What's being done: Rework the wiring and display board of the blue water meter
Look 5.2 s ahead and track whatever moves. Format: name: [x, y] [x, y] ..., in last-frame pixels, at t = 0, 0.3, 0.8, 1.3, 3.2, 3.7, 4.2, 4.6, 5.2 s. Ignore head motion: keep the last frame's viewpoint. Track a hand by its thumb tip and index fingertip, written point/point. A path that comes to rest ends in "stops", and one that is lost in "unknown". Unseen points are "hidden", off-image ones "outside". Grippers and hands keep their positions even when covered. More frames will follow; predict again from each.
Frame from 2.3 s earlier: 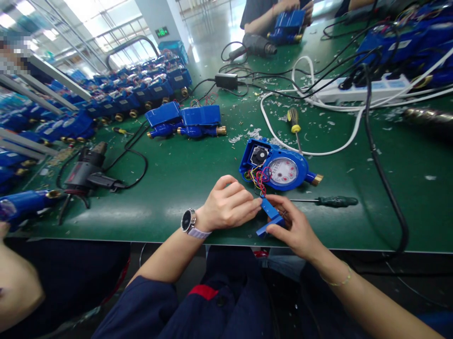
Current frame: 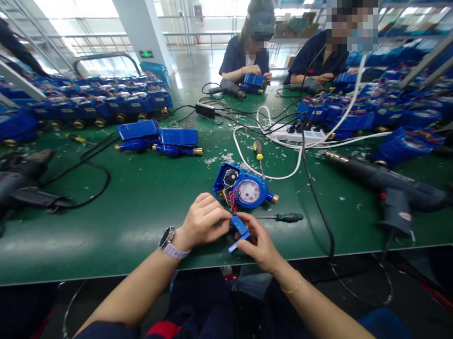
blue-handled cutting pliers: hidden hidden hidden hidden [434, 206] [445, 216] outside [306, 250] [268, 227]
left hand: [226, 214]/[228, 219] [228, 222]/[222, 223] [236, 224]/[238, 216] [237, 225]/[236, 218] unknown
right hand: [234, 241]/[234, 216] [237, 240]/[235, 215] [239, 243]/[233, 218] [240, 245]/[232, 219] [428, 213]/[438, 217] [440, 217]/[451, 223] outside [312, 255]/[305, 232] [273, 230]/[270, 216]

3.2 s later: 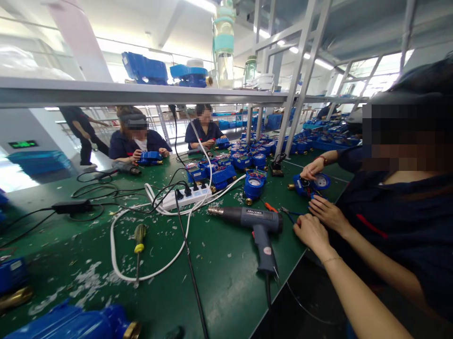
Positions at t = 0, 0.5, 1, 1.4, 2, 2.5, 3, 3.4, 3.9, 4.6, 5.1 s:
blue-handled cutting pliers: [292, 216] [297, 222] [289, 274] outside outside outside outside outside outside outside outside
right hand: [292, 222]/[298, 222] [296, 225]/[302, 226] [297, 290]/[286, 268] outside outside outside outside outside outside outside outside

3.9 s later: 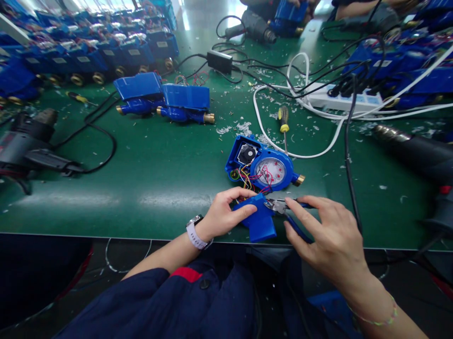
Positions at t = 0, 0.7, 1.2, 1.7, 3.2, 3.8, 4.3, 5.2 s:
blue-handled cutting pliers: [286, 212] [286, 215] [287, 216] [284, 217] [284, 219] [303, 216] [283, 213] [353, 193]
right hand: [289, 218]/[287, 201] [287, 221]/[284, 205] [288, 223]/[284, 206] [283, 222]/[280, 204] [287, 223]/[279, 209] [298, 219]/[289, 206] [284, 218]/[279, 201] [348, 203]/[347, 186]

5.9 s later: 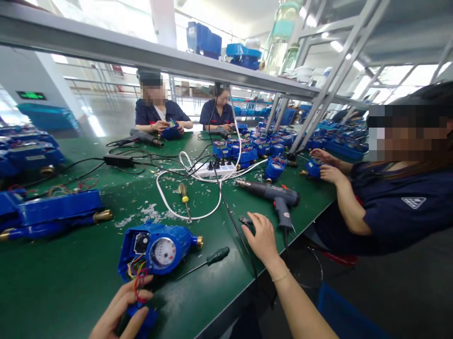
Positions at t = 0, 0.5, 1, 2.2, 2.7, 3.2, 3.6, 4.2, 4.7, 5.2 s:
blue display module with LCD board: [144, 318] [155, 304] [158, 322] [155, 314] [155, 314] [151, 323] [150, 325] [153, 329] [152, 326] [160, 313]
right hand: [245, 225]/[246, 215] outside/[164, 271] [157, 334]/[165, 273] [157, 336]/[170, 275] [155, 338]/[166, 279] outside/[163, 284] outside/[164, 283] outside/[166, 284] outside/[162, 285] outside/[170, 274]

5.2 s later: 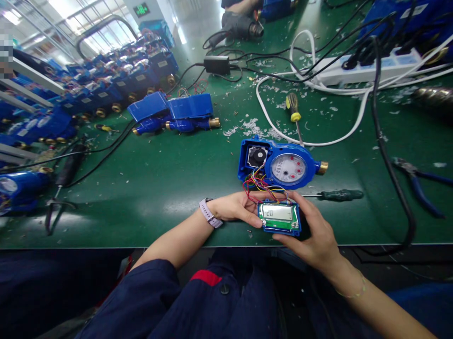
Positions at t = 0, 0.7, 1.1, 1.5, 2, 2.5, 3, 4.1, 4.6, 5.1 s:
left hand: [265, 229]/[289, 201] [264, 228]/[284, 205] [273, 220]/[285, 207] [281, 221]/[285, 211] [274, 215]/[287, 208] [271, 210]/[283, 206] [276, 215]/[285, 210] [275, 216]/[285, 210] [266, 218]/[283, 208] [269, 219]/[284, 206]
right hand: [273, 232]/[291, 191] [274, 236]/[286, 199] [272, 237]/[284, 200] [269, 237]/[280, 202] [271, 236]/[282, 200] [272, 236]/[283, 199] [272, 235]/[283, 200] [271, 235]/[283, 199] [272, 235]/[283, 198] [276, 237]/[286, 196]

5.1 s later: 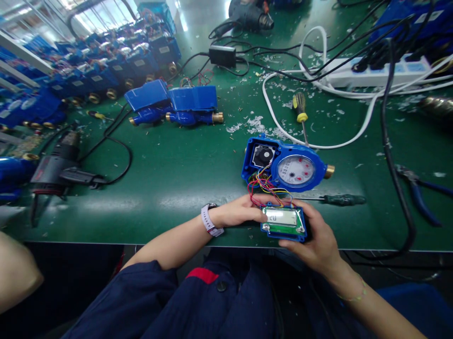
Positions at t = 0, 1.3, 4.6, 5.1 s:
blue display module with LCD board: [283, 221] [271, 218] [268, 219] [267, 220]
left hand: [273, 222]/[288, 208] [268, 254]/[284, 195] [270, 240]/[277, 208] [268, 238]/[273, 210]
right hand: [279, 240]/[291, 198] [331, 203]/[329, 187] unknown

